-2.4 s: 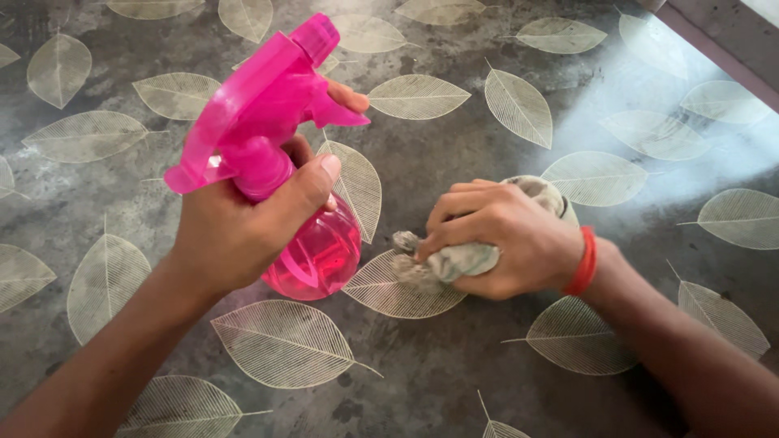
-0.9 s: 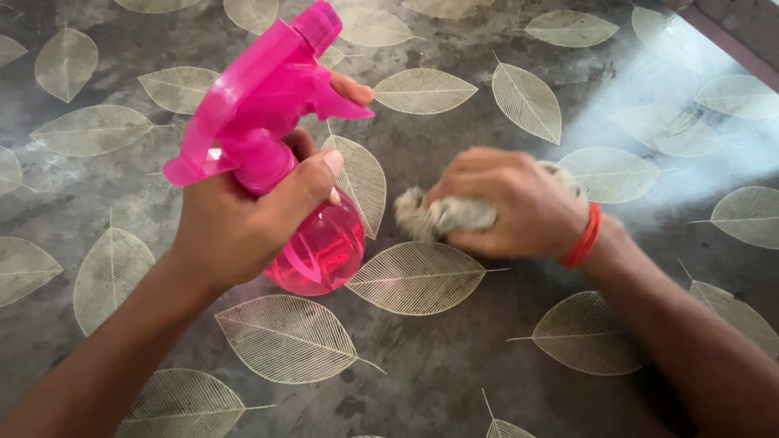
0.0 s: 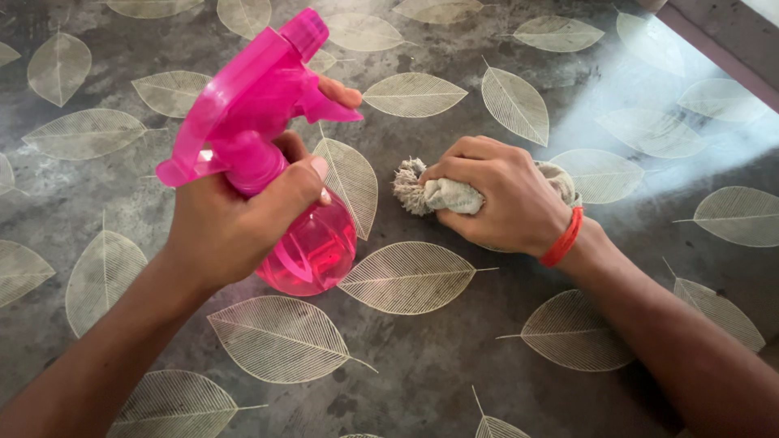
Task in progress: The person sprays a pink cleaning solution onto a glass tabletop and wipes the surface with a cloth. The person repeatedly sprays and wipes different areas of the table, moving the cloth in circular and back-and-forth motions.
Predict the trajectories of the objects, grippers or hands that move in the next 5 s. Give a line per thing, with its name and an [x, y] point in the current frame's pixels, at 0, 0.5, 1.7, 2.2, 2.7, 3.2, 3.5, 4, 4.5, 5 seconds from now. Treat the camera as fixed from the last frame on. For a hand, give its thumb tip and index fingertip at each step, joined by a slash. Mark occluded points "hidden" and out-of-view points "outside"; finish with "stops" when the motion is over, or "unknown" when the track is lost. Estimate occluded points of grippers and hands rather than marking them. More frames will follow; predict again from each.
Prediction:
pink spray bottle: [262, 170] [260, 170] [261, 175] [224, 192] [205, 238] [195, 227] [191, 217] [149, 117] [152, 125] [153, 129]
grey-white cleaning cloth: [477, 192] [483, 187] [476, 184] [486, 155] [485, 152] [486, 153] [485, 153] [473, 181] [426, 241] [414, 205]
left hand: [314, 170]/[316, 153] [309, 173]/[319, 126] [315, 187]/[340, 126] [276, 199]/[330, 138] [245, 251]/[295, 208] [243, 230]/[259, 217] [235, 218]/[247, 201] [189, 99]/[224, 53] [191, 98]/[193, 27] [200, 97]/[189, 25]
right hand: [441, 209]/[428, 181] [452, 204]/[436, 175] [444, 200]/[427, 169] [454, 165]/[446, 139] [451, 157]/[447, 132] [451, 158]/[446, 135] [450, 158]/[446, 134] [440, 198]/[424, 174] [395, 265]/[373, 236] [356, 227]/[342, 189]

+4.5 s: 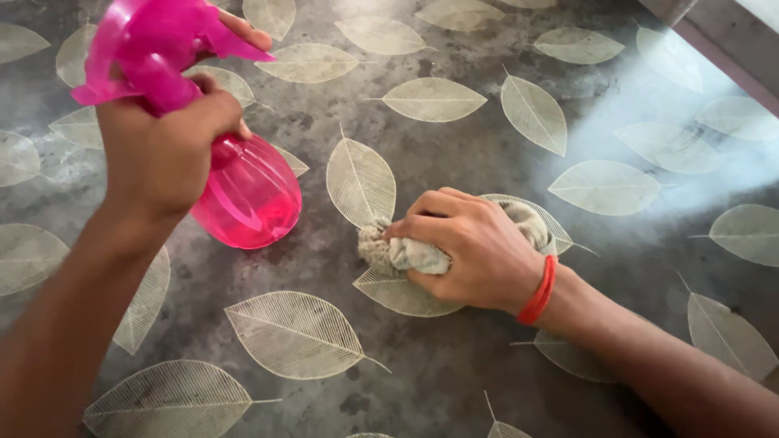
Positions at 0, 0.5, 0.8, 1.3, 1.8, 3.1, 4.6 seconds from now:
pink spray bottle: [195, 122] [196, 126] [202, 122] [207, 125] [200, 125] [223, 122] [223, 120]
grey-white cleaning cloth: [444, 246] [433, 210] [435, 190] [509, 155] [411, 205] [420, 149] [475, 228]
left hand: [231, 98]/[237, 33] [239, 97]/[235, 31] [240, 103]/[254, 47] [245, 103]/[255, 47] [240, 104]/[251, 51] [259, 98]/[262, 35] [260, 91]/[267, 41]
right hand: [412, 268]/[392, 238] [375, 228]/[364, 191] [388, 196]/[378, 166] [456, 133]/[471, 120] [366, 227]/[353, 192] [366, 159]/[372, 135] [427, 236]/[422, 203]

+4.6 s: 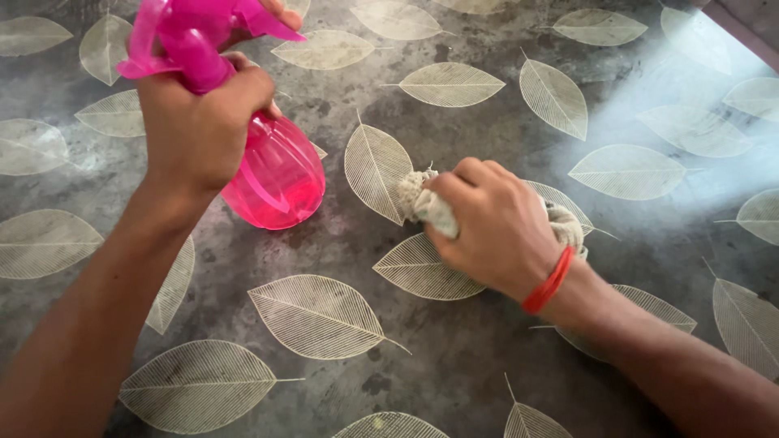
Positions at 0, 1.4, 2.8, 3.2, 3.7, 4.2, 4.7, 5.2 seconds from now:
pink spray bottle: [226, 102] [228, 94] [226, 91] [240, 95] [293, 284] [280, 299] [235, 240] [251, 246]
grey-white cleaning cloth: [481, 217] [425, 254] [493, 165] [493, 156] [513, 146] [511, 149] [512, 149] [516, 207]
left hand: [263, 73]/[270, 20] [263, 70]/[268, 19] [258, 76]/[273, 21] [272, 110]/[297, 55] [345, 314]/[384, 275] [343, 328]/[366, 298] [264, 257]/[294, 215] [284, 250]/[300, 212]
right hand: [432, 225]/[428, 191] [377, 275]/[362, 244] [455, 170]/[445, 140] [456, 158]/[451, 128] [475, 136]/[470, 115] [473, 137]/[470, 117] [471, 142]/[469, 118] [496, 224]/[473, 201]

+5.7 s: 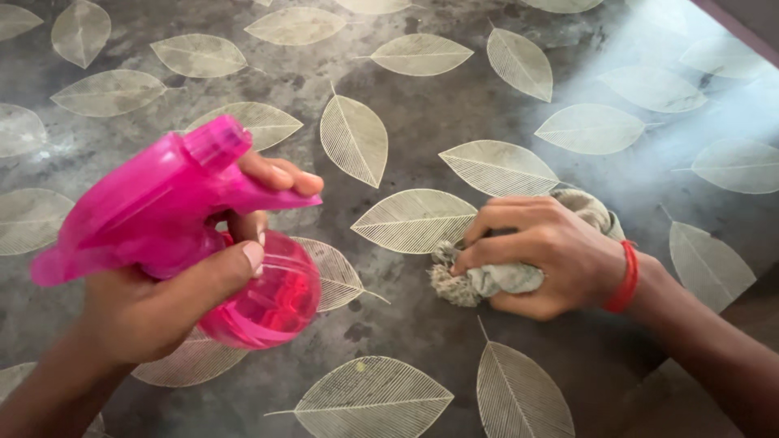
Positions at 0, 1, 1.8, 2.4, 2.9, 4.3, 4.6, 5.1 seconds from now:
pink spray bottle: [201, 243] [213, 246] [210, 243] [219, 240] [220, 228] [225, 230] [212, 230] [258, 388]
grey-white cleaning cloth: [521, 258] [429, 208] [479, 135] [438, 240] [459, 184] [456, 254] [474, 185] [527, 199]
left hand: [254, 252]/[268, 202] [268, 257]/[278, 214] [274, 258]/[286, 248] [277, 249]/[294, 190] [277, 247]/[298, 181] [283, 248]/[306, 178] [273, 239]/[296, 175] [327, 388]/[354, 348]
right hand: [499, 300]/[464, 274] [399, 237]/[378, 211] [440, 138]/[436, 111] [410, 285]/[386, 257] [418, 205]/[409, 172] [429, 294]/[398, 268] [434, 205]/[421, 177] [485, 207]/[474, 178]

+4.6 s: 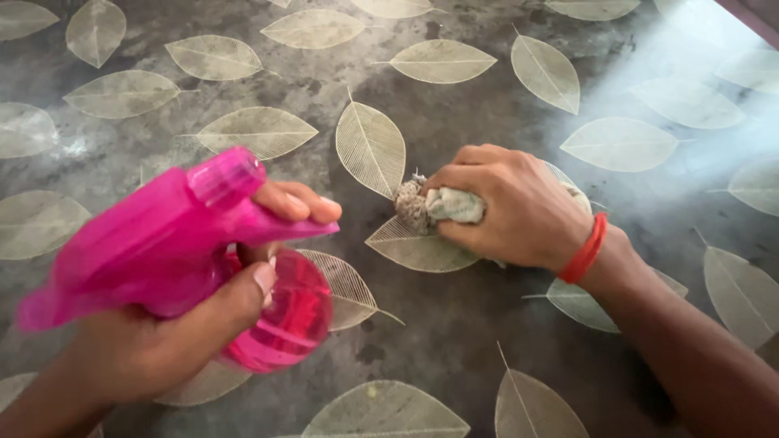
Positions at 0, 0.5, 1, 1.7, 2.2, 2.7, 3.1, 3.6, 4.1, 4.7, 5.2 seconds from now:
pink spray bottle: [201, 270] [249, 429] [255, 406] [188, 345] [190, 284] [182, 294] [180, 303] [182, 305] [176, 306] [183, 310] [189, 304]
grey-white cleaning cloth: [484, 207] [539, 222] [583, 248] [607, 336] [570, 277] [525, 270] [614, 308] [479, 340] [397, 204] [398, 240] [410, 165]
left hand: [267, 276]/[293, 209] [322, 430]/[352, 385] [332, 405]/[367, 366] [263, 337]/[302, 278] [221, 296]/[246, 241] [225, 301]/[249, 245] [233, 304]/[257, 254] [253, 303]/[272, 254] [252, 303]/[284, 254] [244, 311]/[283, 254] [258, 313]/[295, 244]
right hand: [441, 227]/[428, 197] [495, 229]/[484, 197] [539, 251]/[526, 212] [558, 364]/[541, 332] [525, 310]/[500, 280] [480, 303]/[458, 274] [584, 345]/[556, 317] [450, 391]/[412, 355] [347, 222]/[333, 194] [339, 283]/[339, 256] [354, 180]/[351, 152]

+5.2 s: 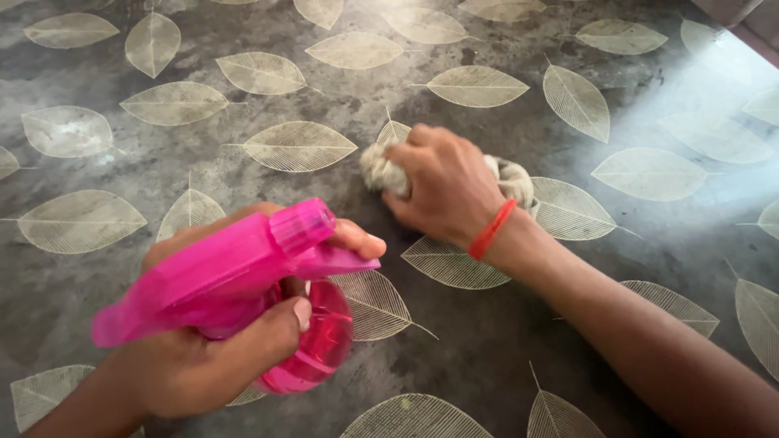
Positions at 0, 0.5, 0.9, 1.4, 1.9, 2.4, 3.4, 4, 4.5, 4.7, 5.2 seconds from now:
pink spray bottle: [243, 298] [248, 305] [228, 284] [169, 305] [160, 318] [160, 357] [97, 217] [121, 222] [118, 216] [117, 218] [125, 219]
grey-white cleaning cloth: [441, 180] [443, 179] [473, 151] [470, 150] [474, 151] [482, 153] [430, 234] [393, 302] [392, 323] [412, 289] [401, 289]
left hand: [303, 312]/[340, 248] [300, 319]/[348, 255] [267, 296]/[295, 186] [241, 253]/[238, 250] [244, 276]/[241, 273] [208, 357]/[261, 323] [156, 201]/[148, 120] [208, 261]/[144, 202] [230, 301]/[122, 223] [228, 298]/[124, 224] [233, 309]/[140, 226]
right hand: [386, 192]/[385, 165] [399, 189]/[396, 163] [429, 150]/[429, 121] [432, 152]/[430, 121] [435, 153]/[434, 123] [439, 152]/[437, 123] [391, 263]/[377, 232] [354, 335]/[329, 303] [349, 358]/[320, 329] [365, 314]/[338, 279] [361, 318]/[336, 278]

